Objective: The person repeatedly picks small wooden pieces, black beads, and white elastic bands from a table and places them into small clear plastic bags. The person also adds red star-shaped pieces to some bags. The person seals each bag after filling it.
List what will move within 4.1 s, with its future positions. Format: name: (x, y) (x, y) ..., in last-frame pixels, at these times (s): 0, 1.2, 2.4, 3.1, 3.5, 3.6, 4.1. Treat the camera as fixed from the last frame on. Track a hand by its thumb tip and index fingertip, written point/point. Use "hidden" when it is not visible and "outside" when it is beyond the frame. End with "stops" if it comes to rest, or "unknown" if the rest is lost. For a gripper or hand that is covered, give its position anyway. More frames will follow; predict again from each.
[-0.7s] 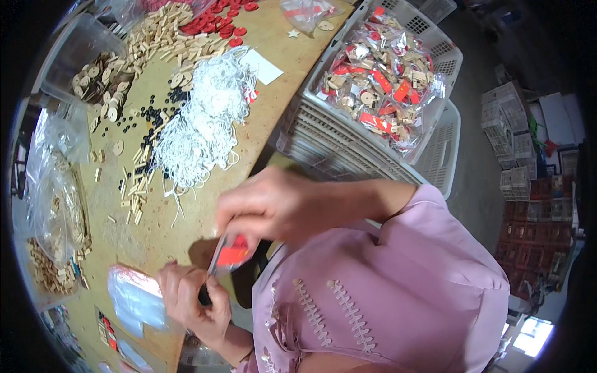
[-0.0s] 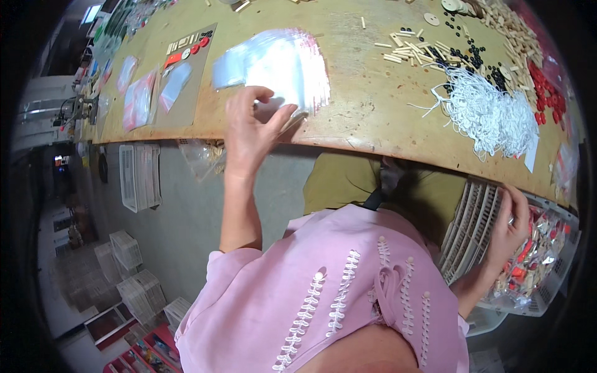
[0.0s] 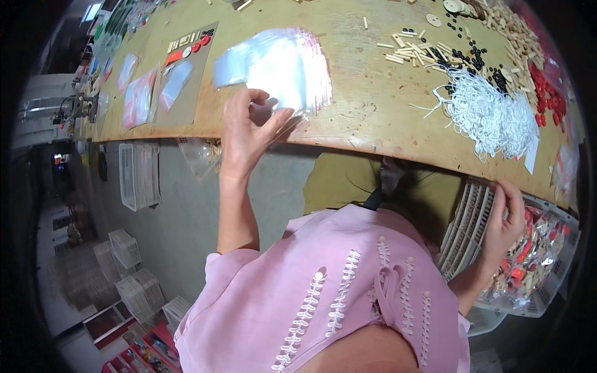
small clear zip bag: (282, 117) (359, 127) (385, 123) (356, 88) (367, 68) (367, 60) (363, 67)
bunch of flat wooden blocks: hidden hidden hidden outside (294, 3) outside (363, 51)
left hand: (286, 114)/(271, 106) (339, 122)/(330, 122) (370, 146)/(363, 141) (279, 7)/outside (289, 11)/(292, 1) (306, 8)/outside (336, 31)/(347, 14)
right hand: (503, 190)/(501, 184) (363, 137)/(360, 145) (407, 118)/(404, 126) (370, 84)/(356, 75) (379, 65)/(376, 60) (382, 65)/(378, 59) (375, 75)/(372, 71)

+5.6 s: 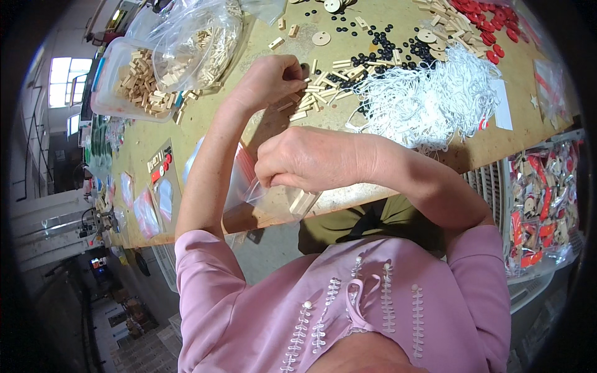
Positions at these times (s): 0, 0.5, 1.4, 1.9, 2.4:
small clear zip bag: (287, 198) (291, 196) (283, 136) (284, 202) (286, 193)
bunch of flat wooden blocks: (303, 201) (304, 199) (292, 148) (297, 210) (303, 201)
thin wooden stick: hidden (265, 76) (266, 94) hidden hidden
left hand: (301, 83)/(296, 78) (258, 81)/(263, 71) (259, 96)/(258, 91) (297, 98)/(295, 89) (275, 51)/(269, 46)
right hand: (276, 185)/(272, 181) (278, 181)/(273, 178) (287, 116)/(286, 113) (288, 193)/(284, 191) (281, 178)/(277, 174)

